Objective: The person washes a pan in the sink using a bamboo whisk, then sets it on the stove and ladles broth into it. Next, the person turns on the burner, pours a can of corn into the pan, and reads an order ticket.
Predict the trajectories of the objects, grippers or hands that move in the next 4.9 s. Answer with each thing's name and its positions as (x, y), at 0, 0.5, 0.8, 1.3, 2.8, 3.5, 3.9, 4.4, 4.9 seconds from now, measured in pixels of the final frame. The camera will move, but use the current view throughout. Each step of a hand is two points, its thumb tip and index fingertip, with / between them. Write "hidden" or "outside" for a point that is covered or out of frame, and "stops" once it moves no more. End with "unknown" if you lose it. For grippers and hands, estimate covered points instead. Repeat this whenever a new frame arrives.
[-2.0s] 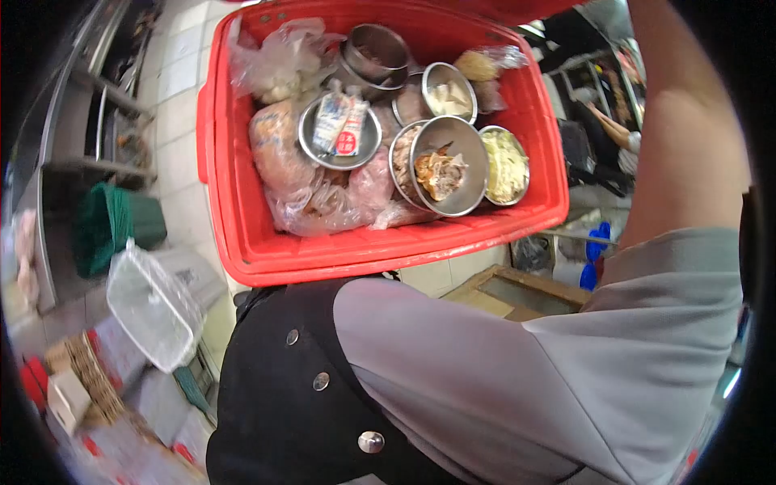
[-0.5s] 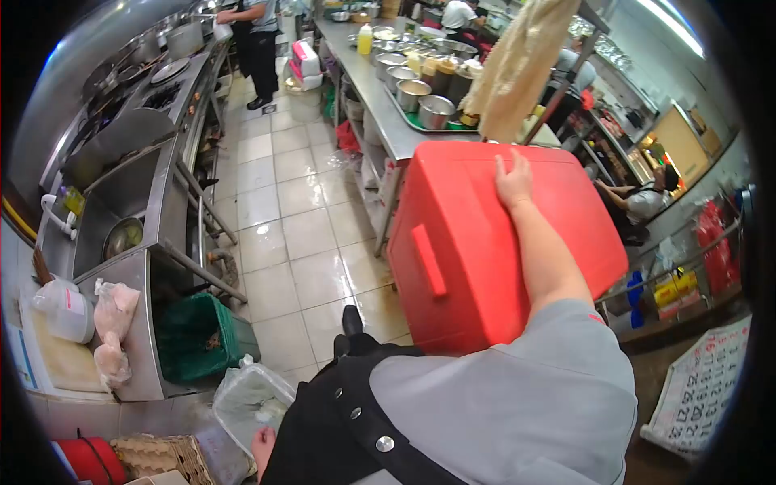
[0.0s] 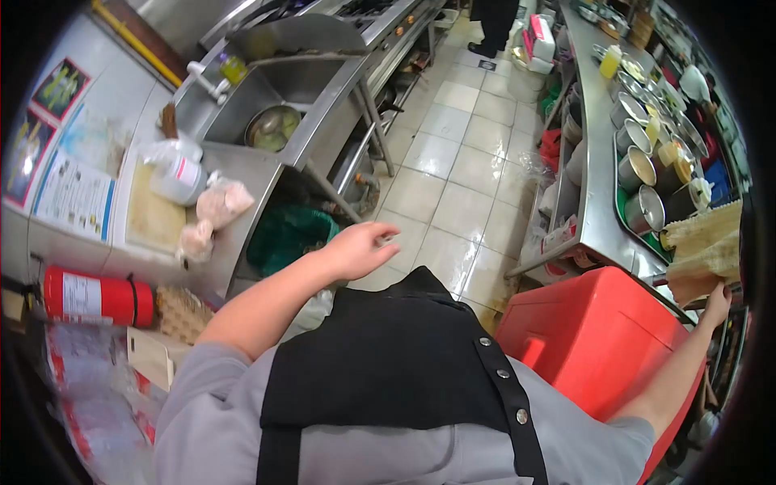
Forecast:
beige cloth towel: (706, 249) (698, 222) (693, 193) hidden hidden hidden hidden hidden hidden
long steel ladle: hidden (276, 129) (276, 129) (276, 129) (283, 81) (280, 84) (276, 84) (270, 69) (271, 69)
left hand: (397, 253)/(396, 235) (664, 198)/(666, 201) (465, 109)/(478, 108) (307, 99)/(302, 102) (221, 81)/(228, 88) (237, 87)/(239, 94) (250, 94)/(250, 100) (243, 106)/(241, 112) (235, 95)/(234, 98)
right hand: (724, 279)/(725, 284) (729, 233)/(730, 220) (707, 156)/(714, 159) (417, 84)/(419, 83) (321, 71)/(318, 69) (315, 67)/(307, 64) (318, 63)/(305, 61) (293, 53)/(290, 64) (297, 45)/(293, 57)

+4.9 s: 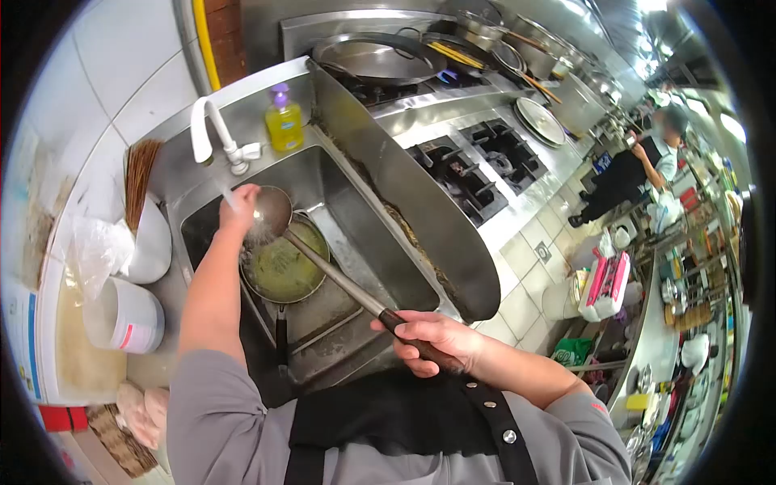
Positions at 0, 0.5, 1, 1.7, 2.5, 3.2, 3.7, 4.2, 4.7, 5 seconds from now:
long steel ladle: (327, 269) (338, 277) (340, 279) (299, 286) (299, 280) (297, 280) (308, 276) (315, 267) (313, 266) (289, 234)
left hand: (256, 191)/(254, 188) (248, 196)/(246, 188) (248, 193)/(234, 202) (246, 198)/(244, 192) (242, 197)/(243, 192) (256, 189)/(255, 184) (243, 207)/(261, 212) (266, 208)/(266, 207) (283, 222)/(295, 229) (304, 235)/(324, 245)
right hand: (402, 331)/(378, 328) (402, 339)/(381, 334) (407, 340)/(384, 333) (405, 343)/(379, 339) (415, 344)/(390, 337) (409, 342)/(386, 333) (400, 341)/(378, 330) (393, 337)/(372, 324) (362, 327)/(357, 303) (365, 322)/(363, 301)

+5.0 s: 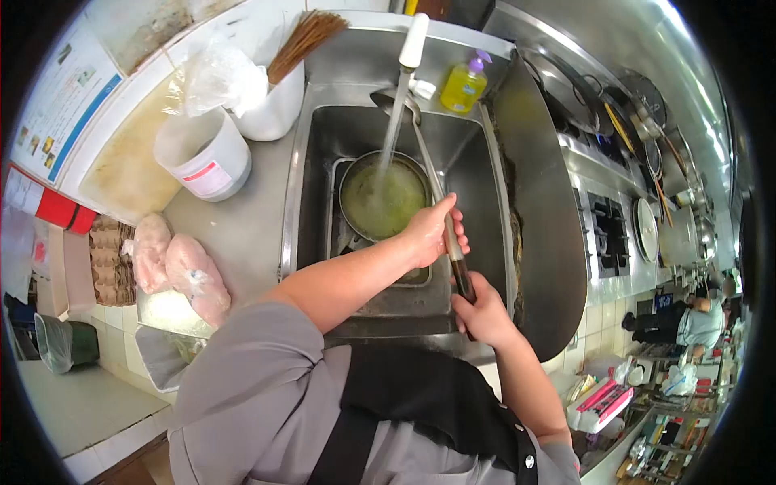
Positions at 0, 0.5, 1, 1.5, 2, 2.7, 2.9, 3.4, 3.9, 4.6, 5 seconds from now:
long steel ladle: (434, 182) (443, 225) (590, 241) (650, 280) (608, 251) (600, 232) (600, 232) (600, 232) (600, 232) (600, 232) hidden
frying pan with black handle: (383, 196) (383, 196) (383, 196) (383, 196) (383, 196) (383, 196) (383, 196) (383, 196) (385, 196) (381, 209) (380, 212)
bamboo whisk brush: (301, 45) (301, 45) (301, 45) (309, 34) outside (355, 119) (380, 125) (399, 147) (397, 225) (394, 233) (387, 222)
left hand: (447, 192)/(455, 212) (381, 126)/(394, 136) (379, 137)/(370, 143) (304, 50)/(283, 49) outside (348, 89)/(346, 105) (371, 97)/(373, 115) (389, 113)/(400, 135) (352, 267)/(343, 259) (370, 269)/(364, 296) (370, 271)/(363, 294)
right hand: (453, 301)/(458, 281) (475, 336)/(484, 309) (560, 363)/(572, 335) (612, 339)/(615, 331) (585, 295)/(588, 296) (600, 298)/(602, 286) (519, 324)/(520, 315) (420, 211)/(428, 156) (416, 252)/(419, 224) (407, 241)/(408, 232) (404, 233)/(397, 220)

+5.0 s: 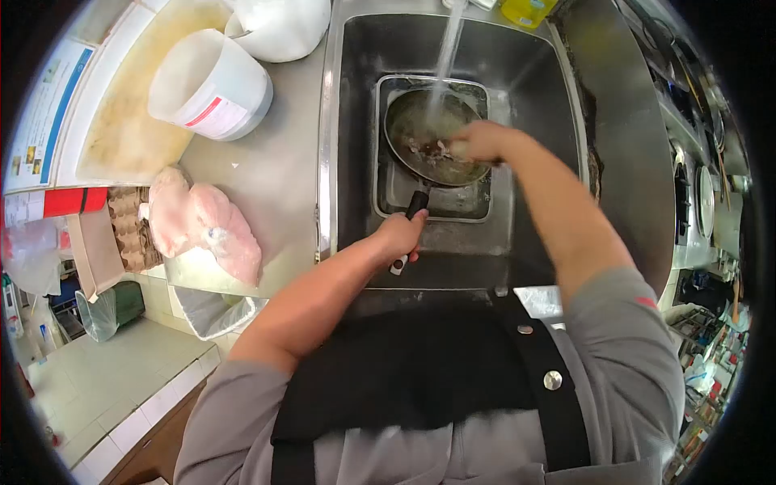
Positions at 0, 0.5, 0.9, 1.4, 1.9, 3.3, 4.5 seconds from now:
bamboo whisk brush: (446, 149) (442, 159) (445, 169) (450, 167) (474, 155) (467, 185) (474, 114)
left hand: (426, 208)/(417, 234) (424, 209)/(412, 231) (427, 209)/(414, 233) (427, 210)/(413, 229) (426, 214)/(409, 232) (406, 217)/(387, 215) (418, 212)/(391, 220)
right hand: (466, 162)/(457, 145) (469, 178)/(464, 162) (471, 183)/(459, 157) (479, 180)/(462, 154) (494, 172)/(472, 150) (486, 200)/(469, 174) (505, 145)/(496, 110)

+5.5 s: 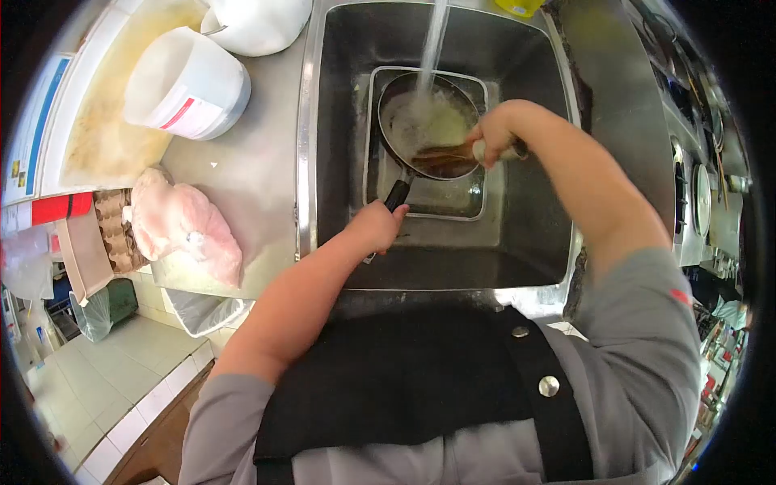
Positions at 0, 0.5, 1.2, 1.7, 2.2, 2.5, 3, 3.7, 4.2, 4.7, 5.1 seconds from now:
frying pan with black handle: (430, 126) (429, 126) (433, 125) (435, 132) (440, 132) (442, 133) (461, 141) (478, 148) (465, 136) (433, 103) (426, 70)
bamboo whisk brush: (461, 154) (435, 136) (475, 146) (458, 116) (453, 133) (469, 177) (510, 212) (602, 200) (584, 177) (440, 135) (457, 154)
left hand: (407, 209)/(381, 221) (410, 207)/(388, 220) (410, 205)/(386, 225) (407, 213)/(382, 228) (411, 210)/(388, 232) (408, 212)/(383, 231) (454, 200)/(448, 208) (387, 278)/(376, 279) (390, 291)/(377, 293) (398, 232)/(391, 231) (382, 210)/(373, 206)
right hand: (486, 169)/(460, 145) (456, 170)/(445, 135) (487, 169)/(473, 143) (496, 137)/(473, 118) (468, 163)/(465, 137) (491, 200)/(481, 162) (530, 284)/(544, 235) (592, 305)/(628, 260) (588, 271)/(616, 228) (498, 173)/(480, 136) (500, 198)/(487, 157)

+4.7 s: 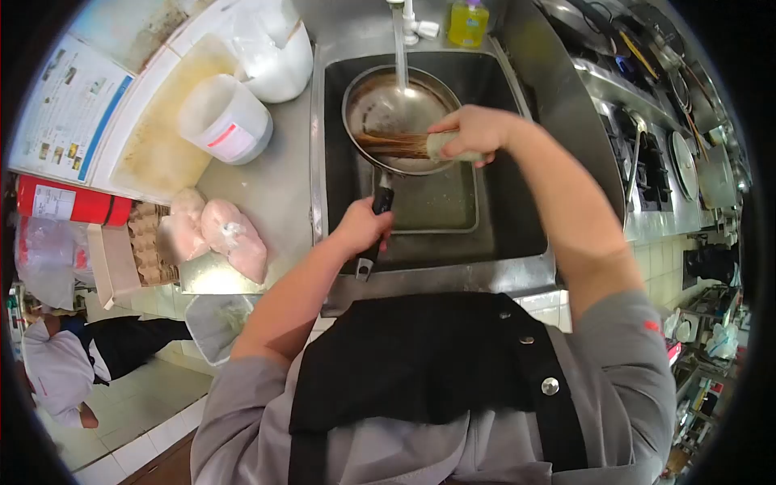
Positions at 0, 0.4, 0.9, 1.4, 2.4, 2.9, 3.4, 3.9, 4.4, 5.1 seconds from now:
frying pan with black handle: (403, 119) (397, 99) (428, 119) (417, 119) (402, 128) (377, 127) (373, 137) (384, 116) (370, 111) (399, 115)
bamboo whisk brush: (415, 145) (431, 157) (454, 172) (491, 104) (458, 103) (338, 4) outside (299, 10) stops
left hand: (390, 219)/(386, 220) (378, 207)/(371, 207) (378, 224)/(364, 215) (376, 228)/(366, 226) (384, 226)/(379, 226) (373, 226)/(368, 232) (367, 239)/(360, 243) (367, 228)/(362, 227) (352, 222)/(344, 224) (371, 225)/(363, 224)
right hand: (453, 154)/(440, 136) (462, 176)/(450, 153) (489, 183)/(478, 164) (532, 129)/(516, 99) (493, 118)/(481, 92) (386, 33)/(386, 19) (275, 15)/(289, 7) (417, 96)/(424, 98) (439, 124)/(437, 119) (370, 140)/(372, 144)

